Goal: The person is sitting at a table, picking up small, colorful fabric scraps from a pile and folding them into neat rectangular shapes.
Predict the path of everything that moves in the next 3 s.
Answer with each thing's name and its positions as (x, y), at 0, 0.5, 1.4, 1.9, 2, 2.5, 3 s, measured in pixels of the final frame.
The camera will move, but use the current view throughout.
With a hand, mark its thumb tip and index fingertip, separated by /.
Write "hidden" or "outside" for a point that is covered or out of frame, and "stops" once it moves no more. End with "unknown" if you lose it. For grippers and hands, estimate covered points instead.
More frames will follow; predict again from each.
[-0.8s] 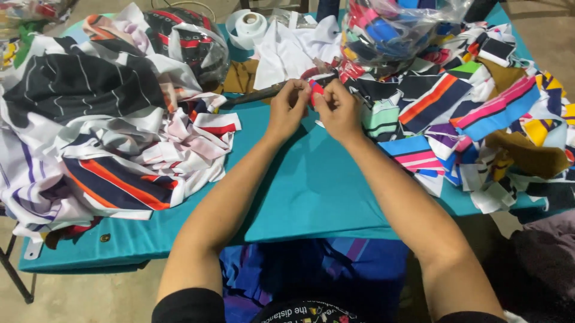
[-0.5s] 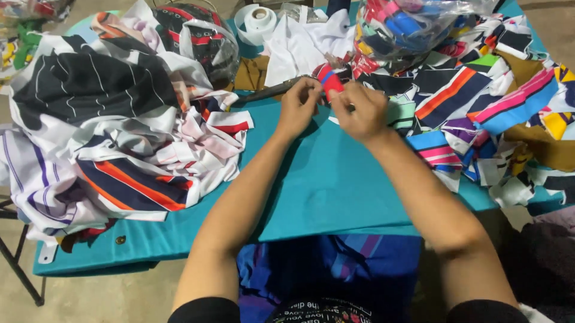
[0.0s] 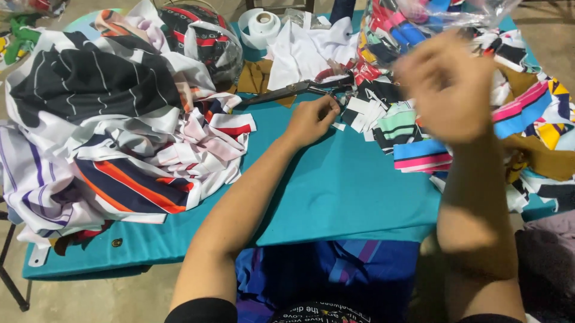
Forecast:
left hand: (338, 110)/(338, 113) (359, 129)/(365, 118) (350, 134)/(351, 133) (349, 137)/(349, 134) (348, 137)/(349, 133) (387, 108)/(393, 97) (385, 96)/(382, 94)
right hand: (418, 60)/(405, 72) (362, 119)/(369, 99) (436, 135)/(449, 118) (425, 120)/(431, 114) (415, 112)/(422, 115) (435, 100)/(440, 106) (417, 108)/(434, 92)

